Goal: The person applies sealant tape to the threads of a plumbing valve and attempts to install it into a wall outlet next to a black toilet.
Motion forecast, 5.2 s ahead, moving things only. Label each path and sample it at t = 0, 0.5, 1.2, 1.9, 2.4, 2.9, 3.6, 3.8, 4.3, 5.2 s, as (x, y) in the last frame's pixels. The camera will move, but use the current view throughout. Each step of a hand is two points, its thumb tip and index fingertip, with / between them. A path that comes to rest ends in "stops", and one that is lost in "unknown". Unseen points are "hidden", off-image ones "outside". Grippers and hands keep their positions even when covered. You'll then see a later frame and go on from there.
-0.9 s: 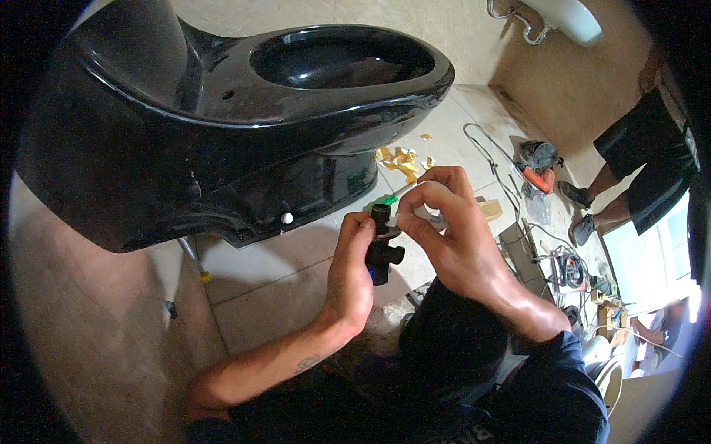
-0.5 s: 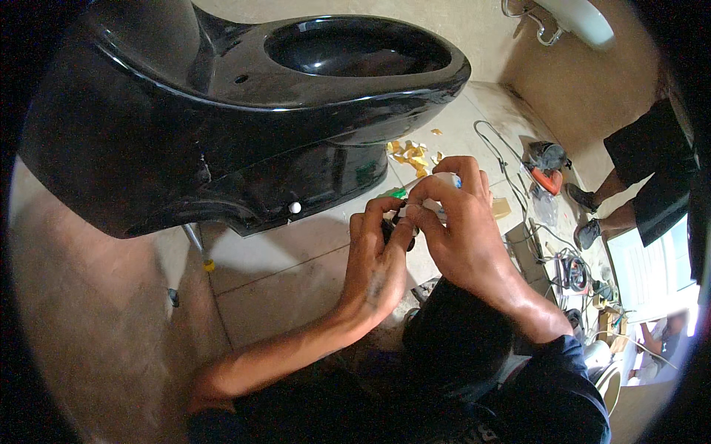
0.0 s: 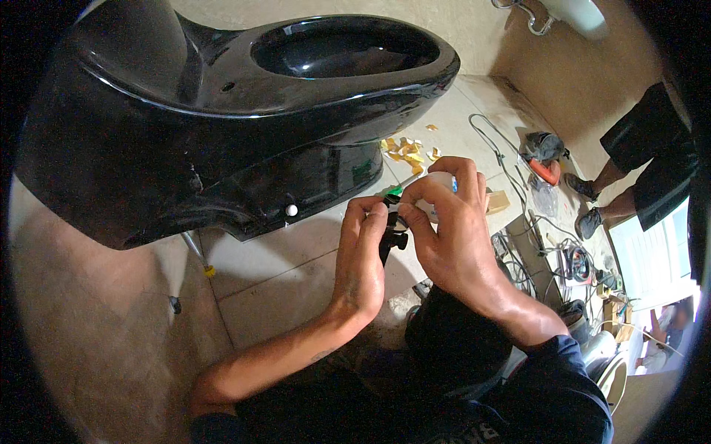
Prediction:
black angle valve: (391, 231) (385, 229) (395, 254) (393, 263) (406, 283) (419, 219) (378, 208) (376, 206) (371, 203) (385, 202)
white sealant tape roll: (437, 191) (439, 195) (441, 197) (440, 202) (455, 223) (461, 189) (460, 186) (479, 180) (479, 181) (479, 192)
left hand: (377, 203)/(391, 202) (382, 204)/(387, 210) (377, 212)/(407, 212) (351, 193)/(426, 225) (397, 216)/(430, 275) (436, 246)/(424, 176) (399, 221)/(373, 158) (397, 222)/(365, 156) (383, 218)/(359, 154) (403, 234)/(384, 158)
right hand: (415, 209)/(414, 199) (412, 213)/(414, 202) (419, 234)/(412, 203) (412, 238)/(411, 217) (427, 275)/(419, 235) (435, 194)/(437, 177) (443, 248)/(440, 175) (451, 239)/(465, 164) (485, 224)/(471, 183) (490, 198)/(466, 207)

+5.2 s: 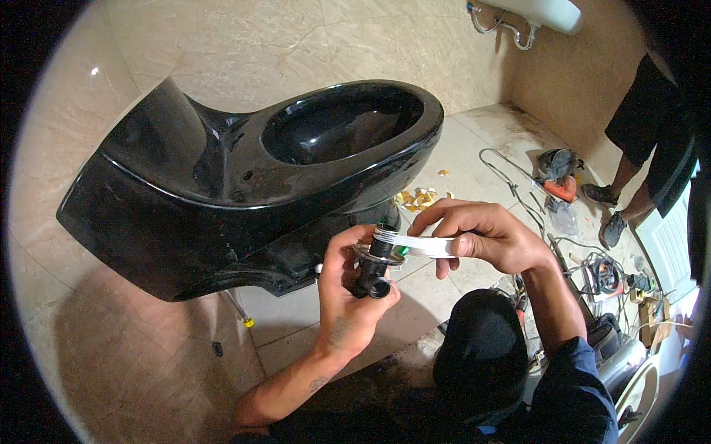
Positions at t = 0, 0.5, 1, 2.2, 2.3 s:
black angle valve: (375, 263) (396, 276) (416, 287) (414, 305) (414, 304)
white sealant tape roll: (447, 246) (418, 242) (410, 237) (410, 263) (408, 262)
left hand: (394, 287)/(370, 229) (402, 308)/(401, 243) (427, 309)/(421, 265) (422, 327)/(425, 282) (421, 326)/(425, 283)
right hand: (454, 251)/(440, 260) (435, 254)/(420, 243) (426, 254)/(422, 237) (435, 281)/(423, 264) (433, 279)/(421, 264)

